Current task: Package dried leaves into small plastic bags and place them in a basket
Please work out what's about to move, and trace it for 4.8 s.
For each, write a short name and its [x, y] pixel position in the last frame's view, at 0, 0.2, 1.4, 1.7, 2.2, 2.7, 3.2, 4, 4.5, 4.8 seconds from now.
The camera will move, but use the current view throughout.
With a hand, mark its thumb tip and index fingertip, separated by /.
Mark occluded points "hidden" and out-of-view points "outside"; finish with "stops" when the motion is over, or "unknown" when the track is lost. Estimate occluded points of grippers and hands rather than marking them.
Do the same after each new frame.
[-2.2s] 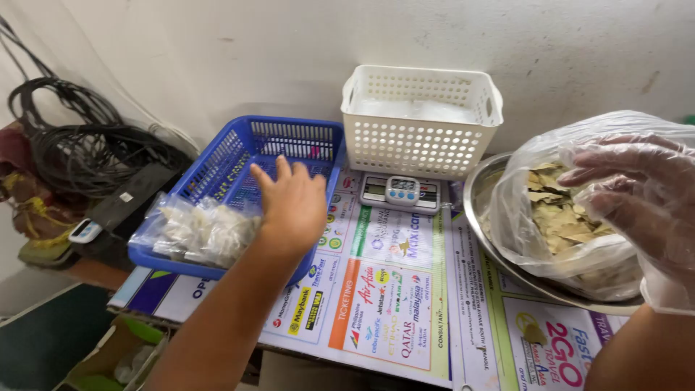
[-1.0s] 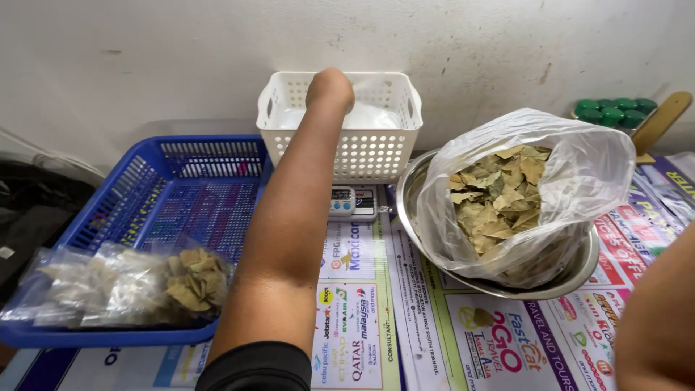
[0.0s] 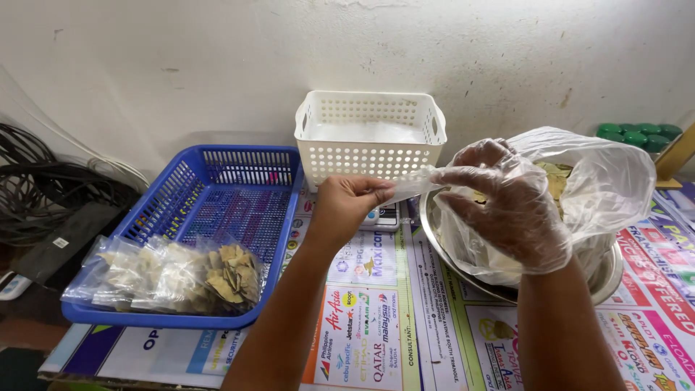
small clear plastic bag: [410, 187] [407, 191] [392, 211] [391, 208] [388, 220] [393, 220] [399, 219] [399, 217] [405, 222] [404, 222]
left hand: [394, 193]/[393, 182] [393, 198]/[392, 190] [391, 225]/[395, 187] [396, 227]/[400, 191] [419, 241]/[381, 181] [408, 233]/[389, 190] [427, 246]/[396, 190] [420, 248]/[383, 191] [424, 254]/[388, 196] [422, 254]/[392, 193]
right hand: [437, 192]/[436, 174] [431, 194]/[431, 164] [425, 206]/[405, 186] [429, 209]/[404, 175] [414, 221]/[384, 213] [408, 221]/[384, 202] [427, 216]/[400, 218] [554, 177]/[538, 173] [466, 220]/[458, 187] [461, 222]/[458, 195]

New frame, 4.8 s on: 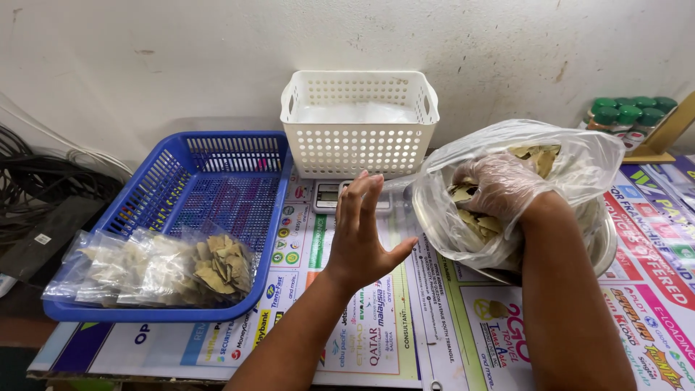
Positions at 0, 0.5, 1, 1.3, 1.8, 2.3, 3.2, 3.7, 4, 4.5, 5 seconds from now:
small clear plastic bag: [395, 206] [395, 208] [396, 207] [396, 207] [400, 209] [400, 210] [399, 209] [397, 214] [418, 228] [401, 232] [404, 213]
large plastic bag of dried leaves: [516, 193] [516, 193] [526, 191] [531, 193] [538, 200] [514, 188] stops
left hand: [415, 239]/[382, 177] [414, 239]/[386, 178] [415, 240]/[385, 183] [415, 240]/[387, 183] [417, 242]/[389, 185] [416, 242]/[390, 184] [415, 241]/[389, 185] [423, 250]/[387, 178] [420, 250]/[441, 206] [387, 237]/[422, 197] [425, 252]/[419, 197]
right hand: [454, 204]/[451, 177] [466, 219]/[454, 198] [532, 182]/[535, 173] [525, 184]/[554, 161] [561, 200]/[569, 173] [476, 216]/[487, 184] [457, 187]/[479, 177] [475, 196]/[466, 177] [460, 220]/[455, 188] [450, 206]/[454, 185] [498, 193]/[491, 179]

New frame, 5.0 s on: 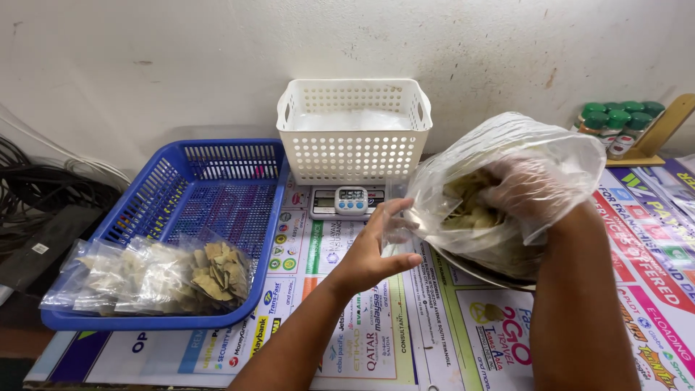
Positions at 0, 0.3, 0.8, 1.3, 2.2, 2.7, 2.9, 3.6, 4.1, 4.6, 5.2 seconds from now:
handful of dried bay leaves: [474, 187] [475, 182] [509, 165] [499, 165] [516, 159] [562, 137] [486, 153] [432, 190] [413, 206] [394, 230] [396, 238]
left hand: [419, 257]/[413, 203] [419, 257]/[411, 197] [416, 260]/[387, 196] [415, 260]/[383, 199] [416, 261]/[382, 198] [416, 262]/[377, 197] [419, 261]/[375, 196] [413, 248]/[354, 189] [413, 252]/[362, 189] [414, 253]/[367, 189] [421, 261]/[375, 193]
right hand: [491, 198]/[484, 185] [497, 182]/[489, 165] [524, 168]/[514, 153] [510, 171]/[506, 158] [531, 164]/[535, 150] [589, 139]/[586, 134] [507, 156]/[520, 146] [440, 191]/[441, 185] [411, 201]/[409, 197] [422, 204]/[418, 191] [471, 171]/[459, 163]

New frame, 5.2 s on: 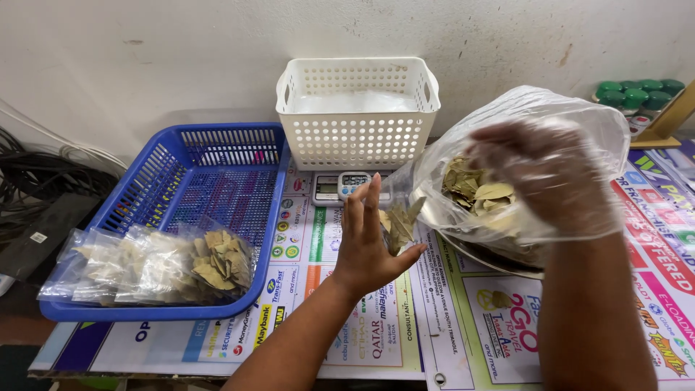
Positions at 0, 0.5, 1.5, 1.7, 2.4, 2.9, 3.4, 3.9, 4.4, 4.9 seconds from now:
handful of dried bay leaves: hidden [482, 171] [446, 180] [425, 194] [399, 205] hidden hidden hidden hidden hidden
handful of dried bay leaves: hidden hidden hidden hidden hidden hidden [475, 170] [420, 202] [394, 202] hidden
left hand: [425, 248]/[378, 178] [425, 248]/[378, 180] [429, 249]/[382, 185] [426, 248]/[380, 181] [427, 250]/[377, 179] [426, 248]/[375, 179] [426, 248]/[379, 180] [427, 247]/[384, 183] [422, 243]/[371, 179] [415, 248]/[354, 170]
right hand: [480, 155]/[467, 146] [482, 187]/[481, 157] [455, 189]/[449, 162] [431, 193]/[423, 175] [464, 159]/[455, 149] [465, 207]/[462, 172] [484, 222]/[464, 169] [432, 183]/[423, 176] [429, 176]/[421, 164] [426, 200]/[427, 198]

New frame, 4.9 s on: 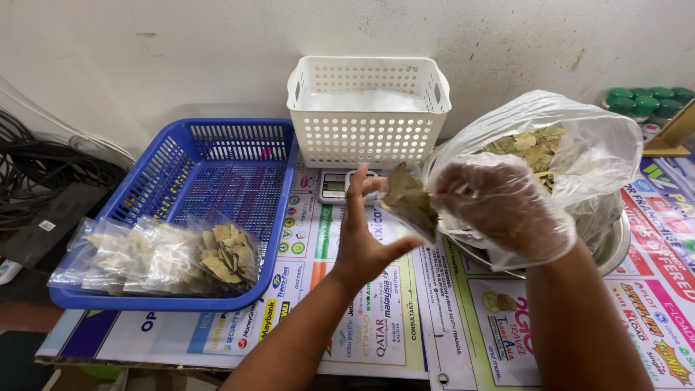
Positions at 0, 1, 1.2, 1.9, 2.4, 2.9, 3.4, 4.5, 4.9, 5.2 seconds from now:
small clear plastic bag: [410, 202] [420, 222] [413, 241] [237, 227] [242, 244] [243, 253] stops
small clear plastic bag: hidden hidden hidden hidden hidden hidden hidden [423, 52] [399, 177] [400, 195]
left hand: [422, 247]/[363, 169] [412, 236]/[414, 213] [405, 226]/[409, 221] [225, 225]/[219, 233] [236, 249]/[220, 213] [326, 160]/[309, 138] [384, 75]/[385, 80] [410, 65]/[410, 72] [388, 192]/[385, 185] [389, 212]/[382, 211]
right hand: [434, 200]/[435, 198] [436, 205]/[435, 205] [430, 216]/[428, 216] [468, 209]/[462, 157] [480, 209]/[471, 166] [556, 183]/[552, 139] [633, 162]/[625, 116] [597, 162]/[585, 123] [493, 184]/[492, 169] [433, 205]/[424, 183]

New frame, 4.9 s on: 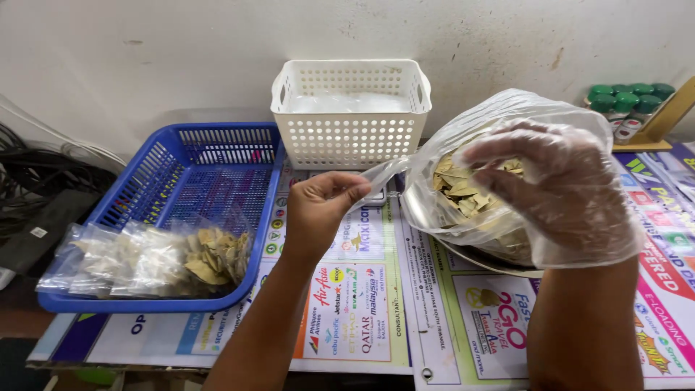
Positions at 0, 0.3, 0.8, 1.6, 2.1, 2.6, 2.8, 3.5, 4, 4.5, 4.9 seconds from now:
small clear plastic bag: [382, 175] [384, 192] [383, 195] [366, 206] [378, 212] [376, 202] [378, 202] [378, 202] [377, 201] [380, 201] [393, 213]
handful of dried bay leaves: hidden hidden hidden hidden hidden hidden hidden [464, 168] [464, 174] [497, 150] [441, 184]
left hand: [372, 189]/[369, 183] [374, 209]/[368, 208] [377, 211]/[370, 209] [386, 237]/[361, 169] [393, 236]/[368, 168] [401, 241]/[347, 159] [396, 240]/[361, 169] [395, 239]/[362, 171] [396, 238]/[362, 172] [396, 237]/[360, 170] [409, 249]/[375, 180]
right hand: [467, 178]/[465, 164] [413, 200]/[404, 179] [403, 200]/[394, 186] [389, 200]/[364, 186] [390, 215]/[361, 192] [405, 189]/[385, 181] [409, 194]/[390, 195] [466, 192]/[471, 147] [480, 194]/[471, 181] [506, 167]/[501, 150] [467, 184]/[457, 175]

